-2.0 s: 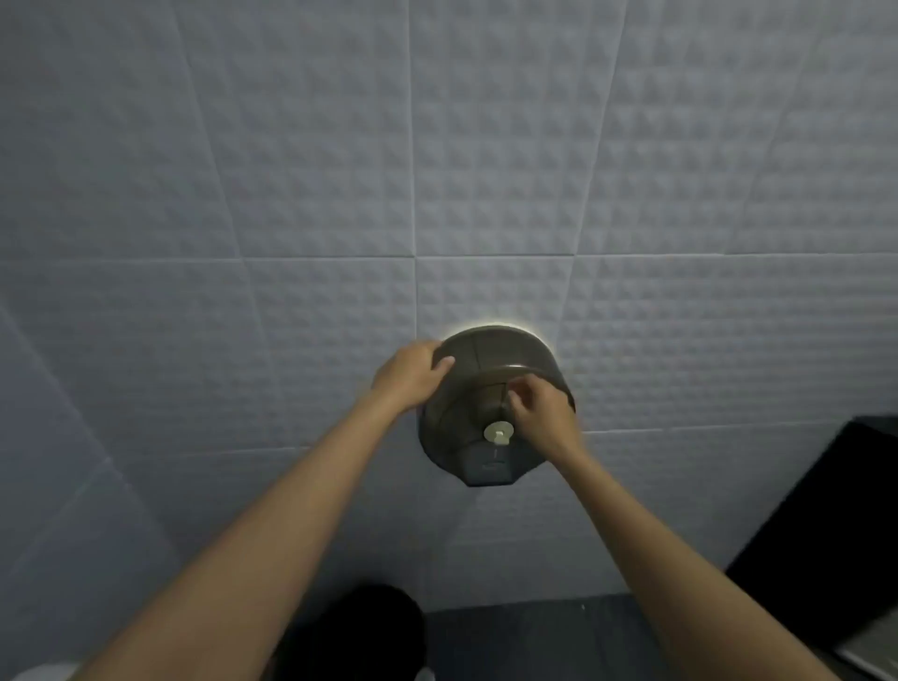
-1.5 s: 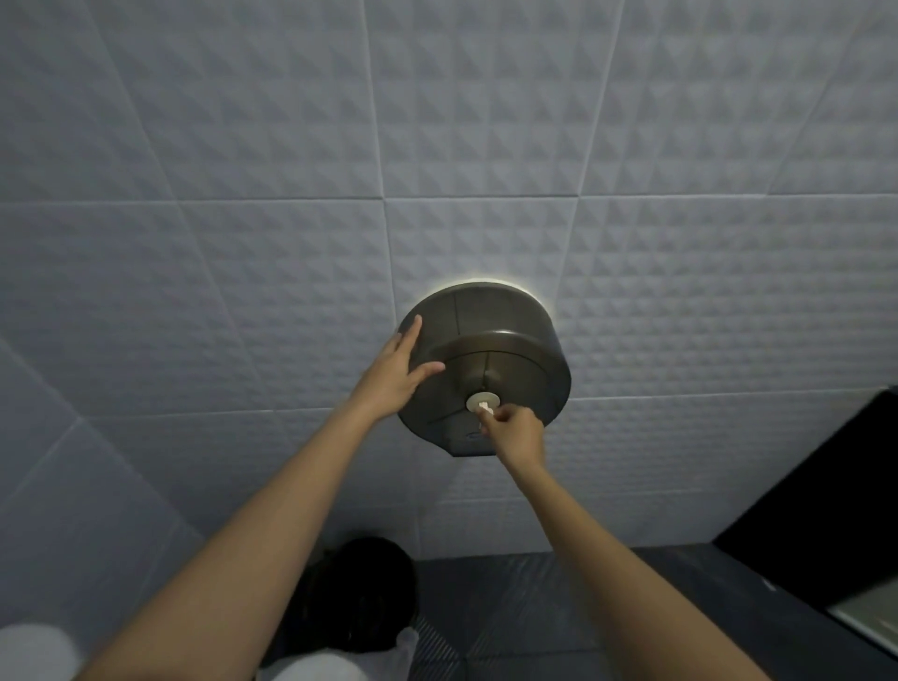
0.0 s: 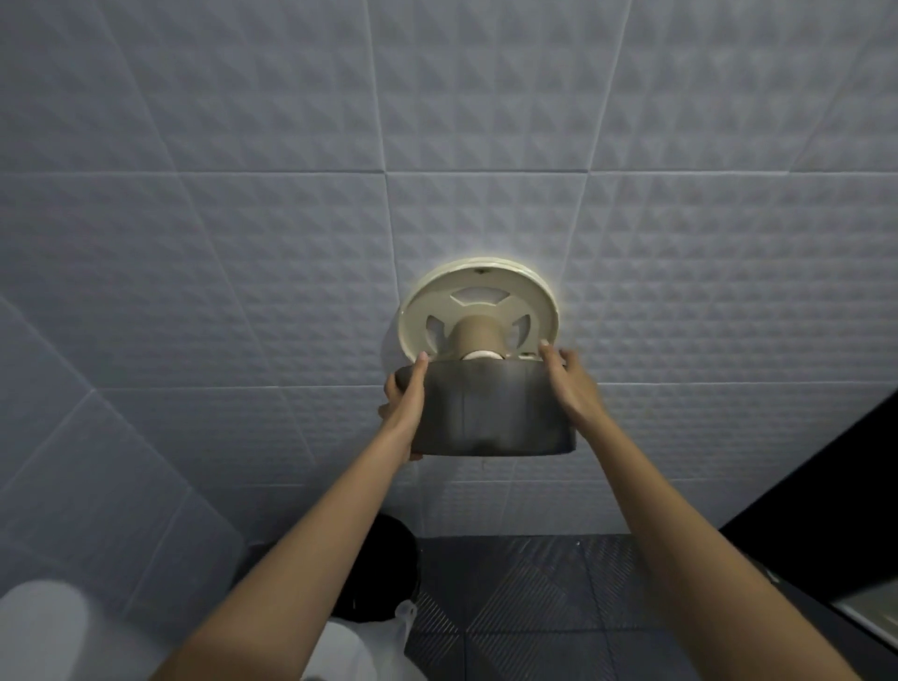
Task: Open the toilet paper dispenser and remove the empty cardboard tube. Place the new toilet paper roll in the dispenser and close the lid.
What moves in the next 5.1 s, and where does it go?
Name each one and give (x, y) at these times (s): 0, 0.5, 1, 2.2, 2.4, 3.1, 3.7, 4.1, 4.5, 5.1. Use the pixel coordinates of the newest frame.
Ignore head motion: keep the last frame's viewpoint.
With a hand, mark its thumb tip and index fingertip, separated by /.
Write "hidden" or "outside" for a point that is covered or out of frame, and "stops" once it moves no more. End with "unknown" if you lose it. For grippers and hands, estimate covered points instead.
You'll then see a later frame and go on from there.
dark translucent dispenser cover: (485, 407) (479, 475) stops
empty cardboard tube: (480, 334) (480, 334) (480, 334) (479, 363) (480, 392) (339, 511) (387, 584) (357, 595) stops
white plastic bag: (389, 646) (389, 646) (389, 646) (389, 646) (389, 646) (389, 646) (389, 646) (389, 646) (389, 646) outside
left hand: (425, 351)/(403, 368) (433, 487)/(392, 440) (431, 507)/(394, 456) (417, 513)/(396, 470) (409, 528)/(389, 488) (278, 679)/(262, 650) (307, 680)/(294, 650) outside/(292, 649) outside/(290, 650) (379, 653)/(410, 607)
right hand: (543, 344)/(555, 350) (538, 476)/(551, 432) (545, 506)/(562, 447) (476, 356)/(490, 369) (481, 389)/(488, 401) (329, 513)/(339, 516) (370, 567)/(392, 580) (370, 576)/(373, 579) (385, 615)/(378, 606) outside

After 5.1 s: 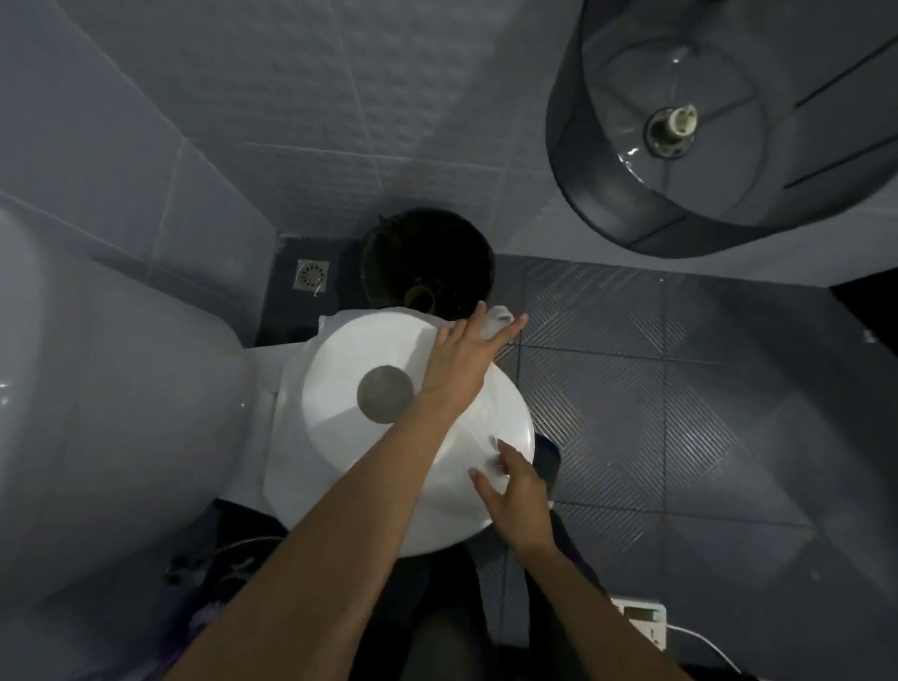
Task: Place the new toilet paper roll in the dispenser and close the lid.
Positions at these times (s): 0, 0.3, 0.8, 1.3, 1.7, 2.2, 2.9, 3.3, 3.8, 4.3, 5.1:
large white toilet paper roll: (383, 392) (383, 392) (383, 392) (383, 392) (383, 392) (383, 393) (441, 403) (515, 384) (581, 375) (675, 398) hidden
white plastic bag: (421, 470) (427, 450) (429, 411) (397, 425) (392, 431) (362, 449) (349, 425) (375, 412) (390, 414) (559, 327) (559, 327)
left hand: (473, 353)/(518, 310) (510, 362)/(510, 331) (403, 376)/(442, 329) (363, 360)/(412, 324) (393, 402)/(392, 327) (390, 388)/(380, 322) (310, 373)/(313, 374) (275, 396)/(264, 388) (316, 377)/(280, 361) (520, 359)/(492, 289) unknown
right hand: (473, 470)/(495, 440) (461, 465)/(451, 436) (431, 492)/(441, 449) (398, 522)/(382, 475) (433, 419)/(446, 402) (392, 382)/(450, 358) (454, 390)/(506, 364) (532, 384)/(584, 364) (599, 388)/(642, 377) (721, 421)/(799, 389) unknown

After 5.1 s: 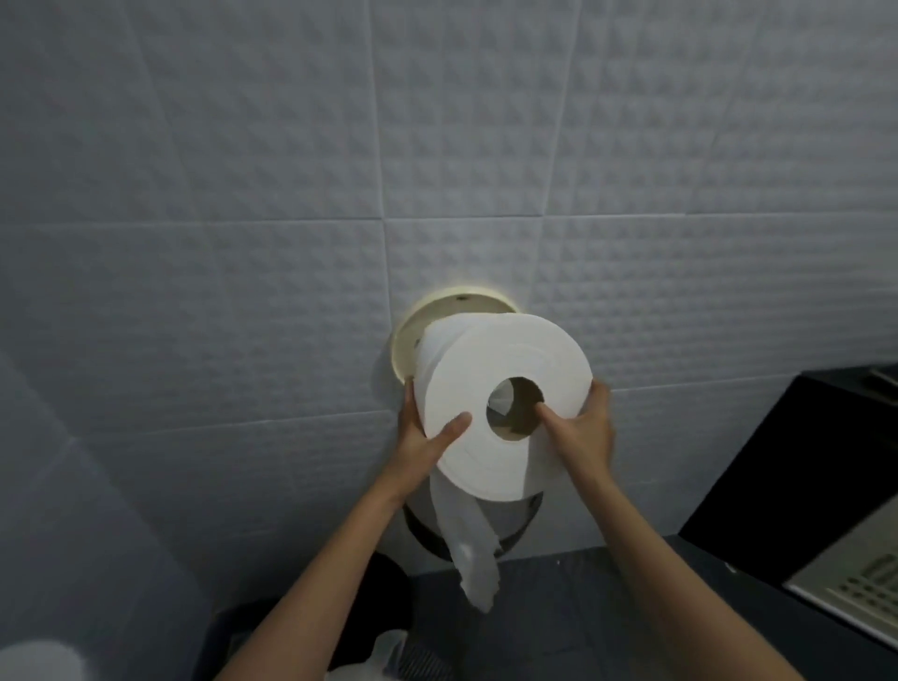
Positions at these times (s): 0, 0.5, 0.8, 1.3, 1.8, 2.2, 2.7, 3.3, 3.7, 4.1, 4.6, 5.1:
large white toilet paper roll: (505, 406) (475, 379) (472, 390) (467, 375) (461, 365) stops
left hand: (476, 416)/(430, 369) (466, 415)/(417, 387) (464, 427)/(415, 393) (453, 401)/(411, 382) (437, 390)/(406, 377) (442, 399)/(416, 394) (475, 507)/(486, 475) (481, 482)/(472, 457) (483, 459)/(462, 437) (485, 454)/(463, 433) (486, 460)/(466, 440) (480, 465)/(460, 445)
right hand: (534, 403)/(577, 378) (496, 369)/(534, 328) (493, 384)/(531, 341) (488, 365)/(518, 325) (492, 346)/(505, 317) (501, 362)/(524, 331) (510, 543)/(517, 498) (509, 539)/(511, 512) (507, 538)/(510, 522) (509, 536)/(518, 538) stops

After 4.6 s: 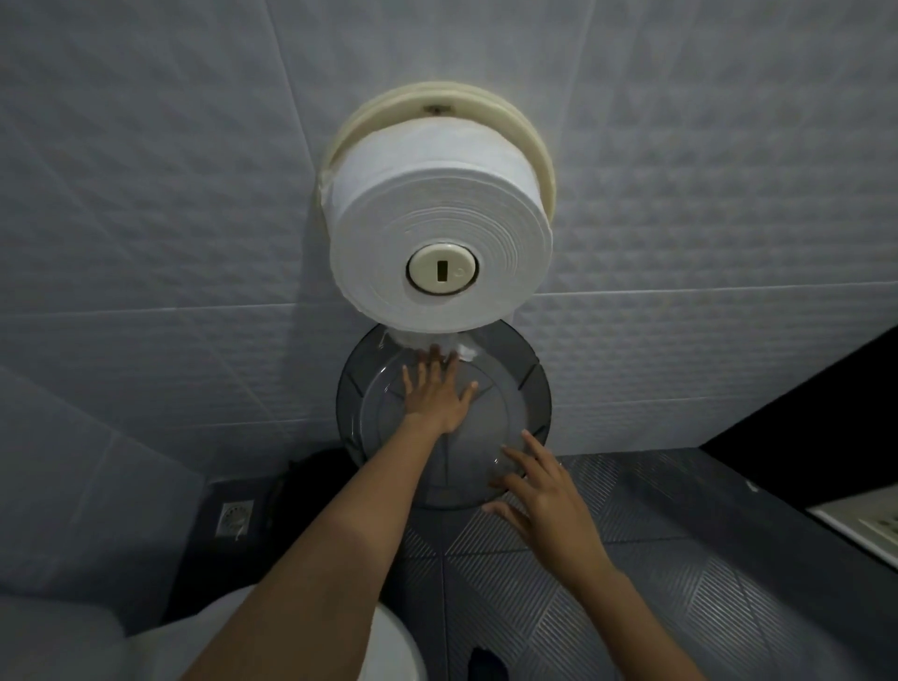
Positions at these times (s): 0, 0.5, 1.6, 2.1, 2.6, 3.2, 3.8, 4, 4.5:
dark translucent dispenser cover: (448, 418) (448, 418) (434, 428) (430, 403) (438, 412) (436, 406) (440, 405) stops
left hand: (474, 380)/(452, 349) (464, 388)/(441, 357) (367, 414)/(367, 421) (370, 365)/(363, 386) (447, 394)/(446, 364) (480, 395)/(456, 374) (476, 387)/(445, 356) (486, 386)/(456, 355) (488, 385)/(463, 355)
right hand: (488, 502)/(501, 491) (488, 506)/(502, 497) (477, 536)/(500, 407) (477, 492)/(489, 353) (470, 483)/(480, 394) (464, 466)/(473, 388) (463, 465)/(476, 398) (466, 467)/(477, 400) (480, 479)/(476, 404)

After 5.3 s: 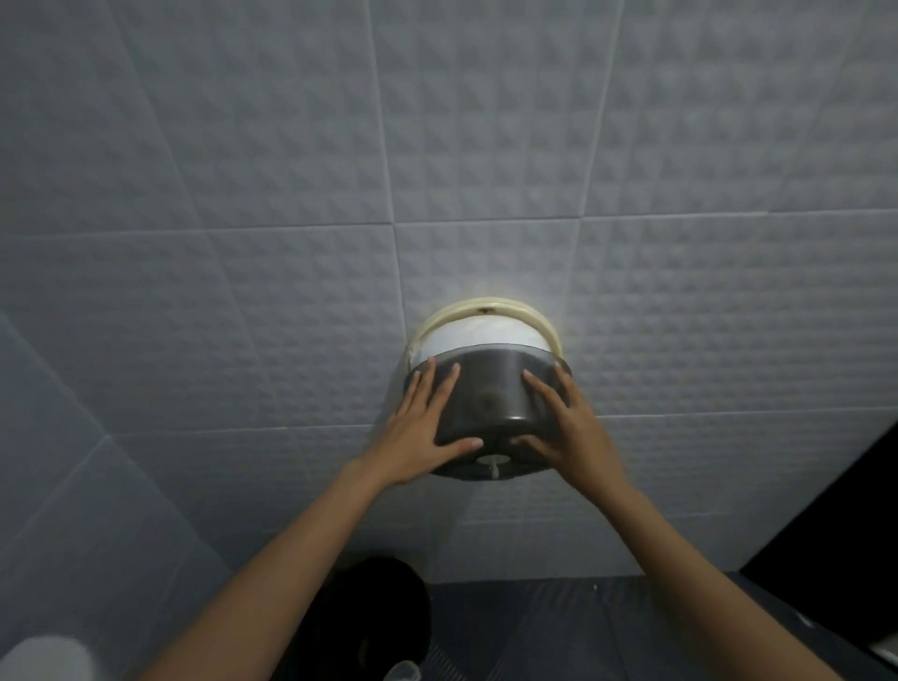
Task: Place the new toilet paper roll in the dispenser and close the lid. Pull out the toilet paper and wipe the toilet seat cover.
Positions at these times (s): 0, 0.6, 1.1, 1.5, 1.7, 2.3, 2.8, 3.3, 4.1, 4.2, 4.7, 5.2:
dark translucent dispenser cover: (488, 407) (487, 390) stops
left hand: (481, 440)/(455, 362) (464, 384)/(444, 323) (463, 382)/(443, 323) (463, 380)/(443, 322) (463, 381)/(443, 323) (464, 379)/(440, 324) (439, 437)/(412, 417) (491, 488)/(466, 464) (501, 530)/(501, 529) (499, 539)/(499, 538) (498, 599)/(495, 608) (475, 598)/(480, 592)
right hand: (514, 436)/(528, 368) (504, 373)/(523, 325) (514, 381)/(538, 340) (493, 425)/(493, 427) (496, 421)/(488, 435) (527, 460)/(517, 464) (531, 440)/(533, 425) (529, 443)/(530, 426) (513, 467)/(517, 447) (500, 488)/(506, 469) (481, 490)/(476, 495) (527, 529)/(518, 534)

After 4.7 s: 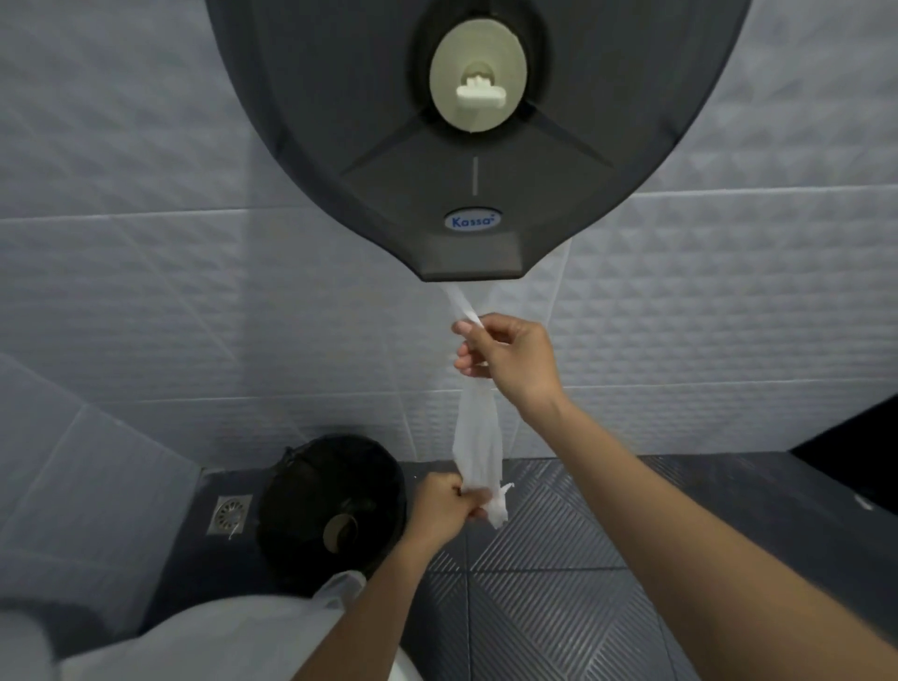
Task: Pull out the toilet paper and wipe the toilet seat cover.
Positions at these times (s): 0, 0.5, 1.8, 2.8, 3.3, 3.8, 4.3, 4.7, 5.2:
white plastic bag: (239, 640) (239, 640) outside outside outside outside outside outside outside
left hand: (490, 491)/(485, 503) (456, 489)/(464, 481) outside outside outside/(177, 680) outside/(183, 680) outside/(198, 656) (170, 677)/(174, 631) (187, 669)/(198, 619)
right hand: (464, 324)/(456, 334) (541, 392)/(527, 400) outside outside outside (277, 662)/(282, 650) outside/(274, 638) (242, 638)/(247, 618) (269, 600)/(274, 590)

